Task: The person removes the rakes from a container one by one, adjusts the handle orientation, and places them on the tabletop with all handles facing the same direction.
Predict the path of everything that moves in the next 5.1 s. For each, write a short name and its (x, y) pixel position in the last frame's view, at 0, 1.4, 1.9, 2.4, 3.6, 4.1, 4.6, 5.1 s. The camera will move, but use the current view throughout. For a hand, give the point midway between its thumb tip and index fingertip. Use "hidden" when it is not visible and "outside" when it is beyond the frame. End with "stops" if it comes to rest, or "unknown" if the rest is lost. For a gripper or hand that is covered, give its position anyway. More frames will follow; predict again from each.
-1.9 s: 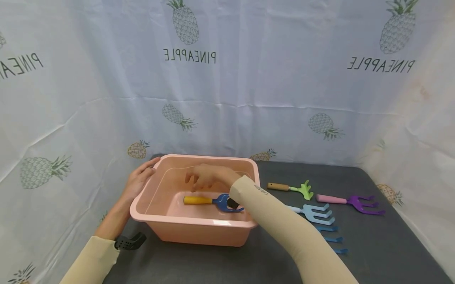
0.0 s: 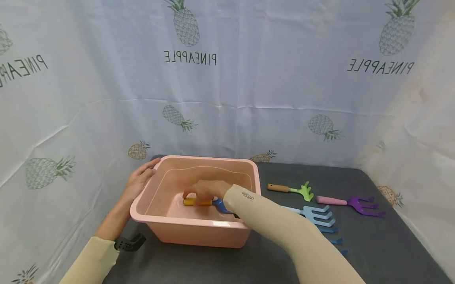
blue hand rake with yellow handle: (213, 203) (214, 205) (212, 202) (210, 197) (209, 188) (208, 183) (213, 177) (217, 174)
right hand: (186, 205) (190, 207) (187, 204) (183, 199) (184, 186) (181, 182) (185, 175) (188, 171)

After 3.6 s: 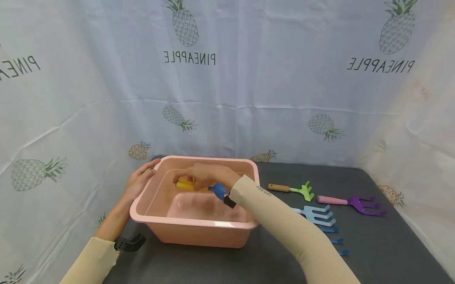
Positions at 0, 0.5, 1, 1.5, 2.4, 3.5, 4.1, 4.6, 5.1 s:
blue hand rake with yellow handle: (209, 188) (208, 183) (212, 177) (216, 173) (249, 174) (286, 176) (305, 177) (319, 180) (334, 185)
right hand: (183, 186) (181, 182) (184, 176) (187, 171) (218, 172) (252, 174) (272, 173) (285, 174) (299, 176)

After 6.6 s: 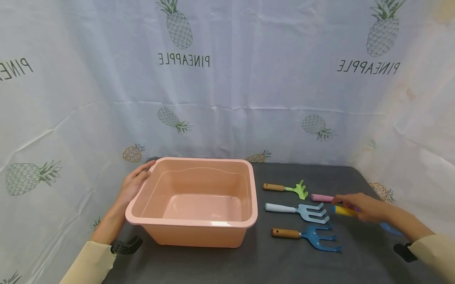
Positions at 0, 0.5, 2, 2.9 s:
blue hand rake with yellow handle: (371, 220) (369, 227) stops
right hand: (348, 213) (344, 220) (346, 225) (344, 224)

